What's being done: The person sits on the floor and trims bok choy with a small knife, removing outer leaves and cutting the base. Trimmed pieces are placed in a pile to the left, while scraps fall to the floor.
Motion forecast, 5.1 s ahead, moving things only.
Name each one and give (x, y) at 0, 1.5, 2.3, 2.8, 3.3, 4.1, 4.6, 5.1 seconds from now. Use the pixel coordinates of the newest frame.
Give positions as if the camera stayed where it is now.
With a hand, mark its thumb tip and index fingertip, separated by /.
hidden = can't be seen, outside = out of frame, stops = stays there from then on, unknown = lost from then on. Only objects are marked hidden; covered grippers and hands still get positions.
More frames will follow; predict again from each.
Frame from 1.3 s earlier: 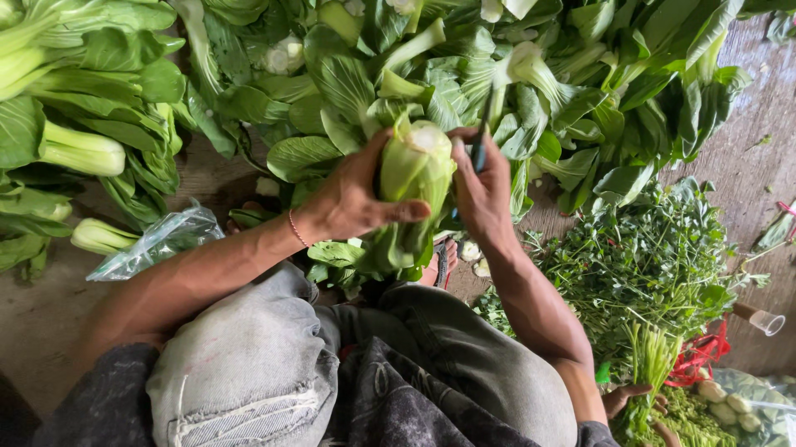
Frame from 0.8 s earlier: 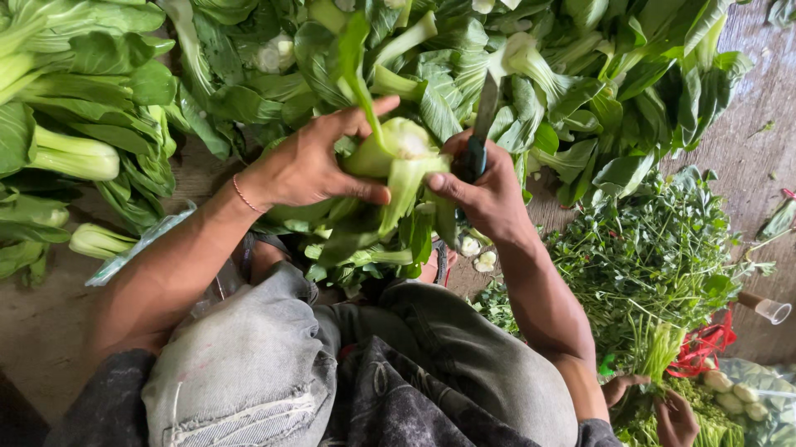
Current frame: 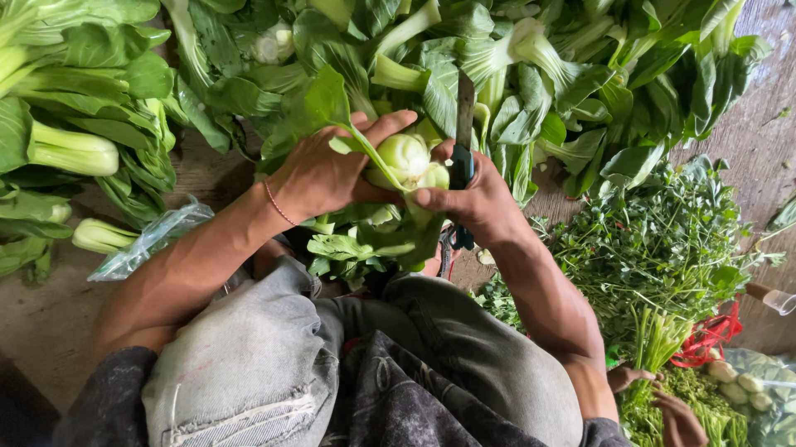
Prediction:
small knife with blue handle: (463, 143) (405, 192) (480, 121) (431, 155) (421, 167) (419, 159) (415, 162) (412, 160)
bok choy head: (403, 165) (382, 168) (385, 208) (268, 92) hidden hidden hidden hidden
left hand: (404, 203)/(412, 114) (378, 212)/(404, 168) (378, 245)/(406, 207) (236, 60)/(239, 59) outside outside (234, 10)/outside unknown
right hand: (418, 197)/(426, 164) (406, 208)/(438, 162) (493, 130)/(516, 113) (438, 164)/(448, 140) (429, 174)/(436, 144) (426, 167)/(431, 141) stops

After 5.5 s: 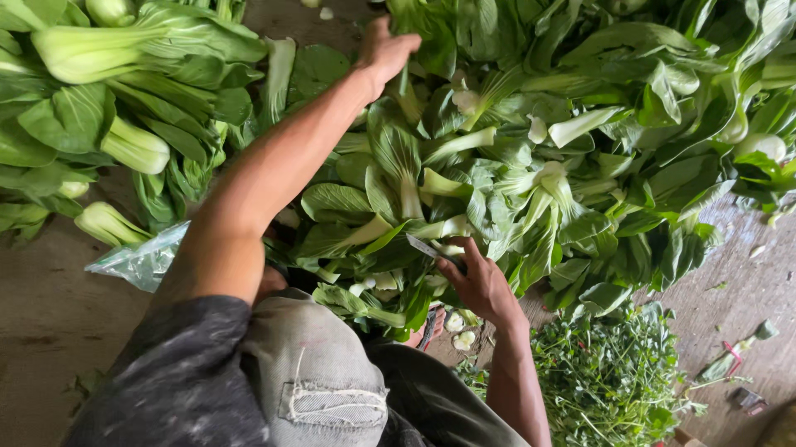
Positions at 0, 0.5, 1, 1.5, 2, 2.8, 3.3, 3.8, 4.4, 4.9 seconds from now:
small knife with blue handle: (433, 253) (574, 286) (491, 292) (458, 303) (450, 309) (467, 299) (493, 283) (502, 311) (470, 266) (473, 259)
bok choy head: (423, 30) (472, 169) (449, 268) (439, 264) (431, 271) (419, 274) (419, 280) (458, 299) (274, 274) (130, 254)
left hand: (427, 38)/(403, 2) (422, 191)/(439, 156) (446, 319)/(466, 252) (426, 289)/(455, 248) (422, 291)/(450, 254) (413, 313)/(441, 267) (419, 325)/(439, 265) (446, 329)/(464, 265) (143, 241)/(142, 191) unknown
right hand: (442, 261)/(451, 241) (503, 292)/(533, 244) (449, 301)/(478, 257) (457, 316)/(496, 285) (449, 322)/(489, 285) (464, 315)/(494, 278) (483, 307)/(501, 265) (457, 318)/(489, 276) (450, 283)/(468, 239) (455, 273)/(469, 244)

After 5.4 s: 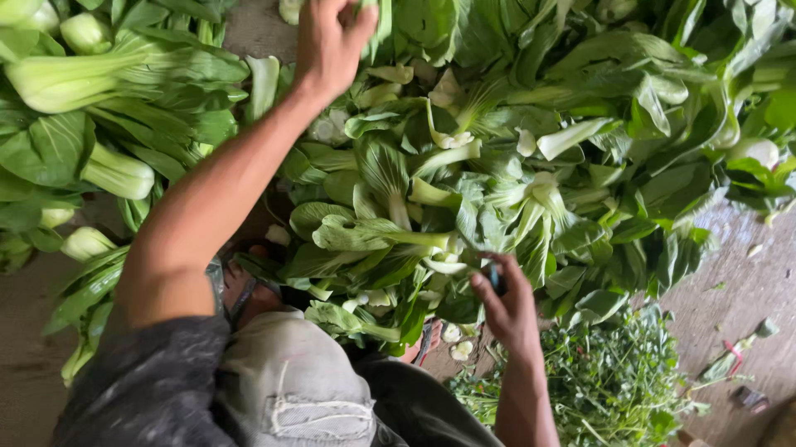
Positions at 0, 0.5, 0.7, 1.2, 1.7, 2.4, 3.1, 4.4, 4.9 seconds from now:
small knife with blue handle: (490, 271) (541, 260) (521, 294) (465, 315) (452, 317) (485, 297) (447, 317) (555, 212) (569, 204)
bok choy head: (373, 22) (482, 273) (470, 298) (445, 283) (437, 300) (418, 336) (422, 323) (207, 297) hidden
left hand: outside/(364, 10) (408, 312)/(419, 299) (425, 367)/(448, 277) (432, 309)/(441, 245) (426, 331)/(442, 271) (399, 356)/(428, 309) (418, 349)/(437, 295) (162, 301)/(159, 254) (89, 318)/(35, 290)
right hand: (473, 276)/(480, 255) (491, 271)/(507, 227) (481, 322)/(498, 260) (463, 325)/(477, 304) (452, 329)/(473, 309) (488, 316)/(493, 302) (414, 343)/(440, 300) (536, 214)/(568, 204) unknown

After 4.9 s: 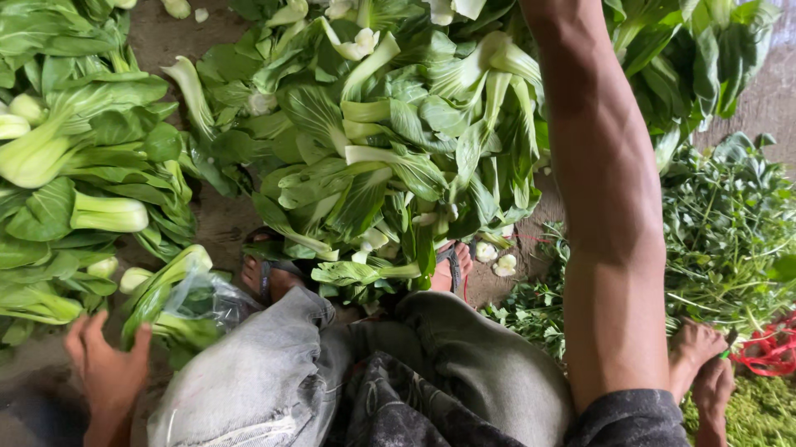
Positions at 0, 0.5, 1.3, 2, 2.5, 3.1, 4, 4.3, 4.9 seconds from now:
small knife with blue handle: (460, 15) outside (496, 58) (451, 175) (430, 170) (385, 217) (370, 237) (385, 212) (381, 234)
large bok choy head: hidden (447, 3) (481, 20) (348, 87) (303, 112) (334, 143) (336, 179) (345, 190) (341, 211)
left hand: (151, 320)/(100, 310) (380, 152)/(387, 110) (409, 146)/(412, 133) (378, 160)/(349, 41) (360, 165)/(245, 61) (319, 211)/(335, 94) (335, 239)/(355, 139) (336, 247)/(345, 144) (335, 263)/(353, 171)

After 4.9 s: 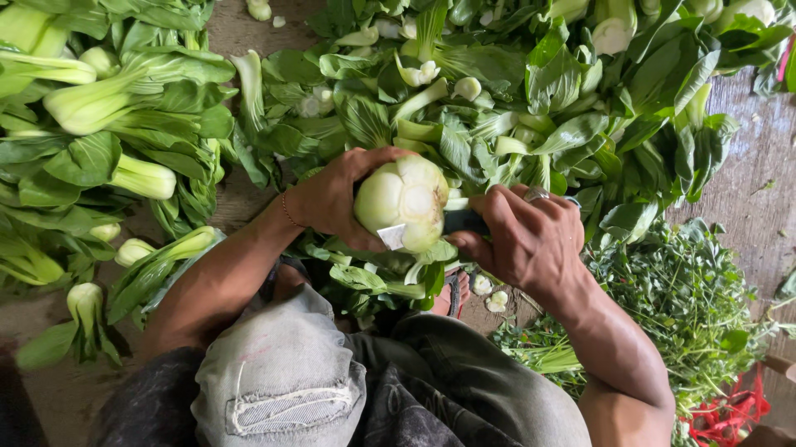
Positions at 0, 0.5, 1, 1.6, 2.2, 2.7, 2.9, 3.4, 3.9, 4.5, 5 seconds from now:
small knife with blue handle: (442, 225) (525, 161) (425, 237) (435, 221) (427, 231) (491, 147) (503, 143) (463, 216) (548, 123) (426, 219) (486, 159)
large bok choy head: (402, 202) (406, 202) (405, 190) (401, 203) (399, 192) (402, 220) (400, 195) (415, 183) (405, 159) (402, 186) (417, 239)
broad veined bok choy leaf: hidden hidden hidden hidden hidden hidden hidden hidden (580, 78) (564, 94) (564, 94)
left hand: (385, 249)/(421, 169) (389, 251)/(413, 169) (394, 239)/(407, 157) (397, 260)/(423, 180) (391, 243)/(405, 154) (388, 260)/(408, 173) (398, 245)/(401, 151) (417, 237)/(409, 142) (381, 206)/(398, 135) (412, 227)/(405, 148) (416, 266)/(430, 187)
right hand: (445, 234)/(479, 205) (545, 172)/(558, 180) (439, 248)/(471, 220) (445, 229)/(478, 216) (444, 238)/(473, 216) (498, 151)/(525, 162) (520, 159)/(535, 167) (423, 237)/(458, 164) (518, 159)/(559, 118) (433, 226)/(475, 212) (502, 160)/(523, 179)

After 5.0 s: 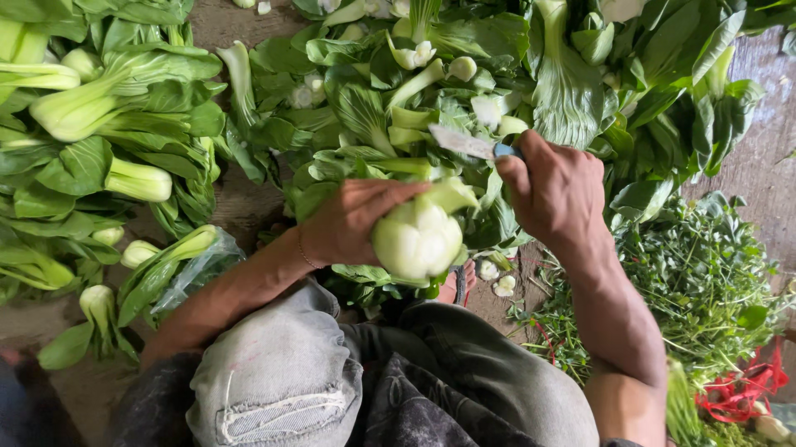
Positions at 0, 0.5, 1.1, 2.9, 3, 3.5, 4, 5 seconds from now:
small knife with blue handle: (485, 149) (431, 229) (432, 237) (577, 107) (571, 110) (556, 143) (554, 154) (742, 130)
large bok choy head: (415, 236) (405, 210) (405, 209) (117, 188) (155, 166) hidden hidden hidden
wide loose bok choy leaf: hidden hidden hidden (248, 210) (287, 194) (373, 137) (410, 81) (410, 81)
left hand: (416, 263)/(426, 182) (410, 237)/(409, 160) (409, 240)/(412, 164) (85, 189)/(85, 173) (146, 168)/(155, 154) (333, 106)/(361, 98) outside (437, 114)/(451, 53)
right hand: (502, 151)/(526, 167) (444, 246)/(486, 227) (447, 251)/(487, 237) (544, 115)/(543, 100) (539, 117)/(539, 104) (540, 142)/(533, 130) (534, 157)/(530, 146) (736, 84)/(764, 87)

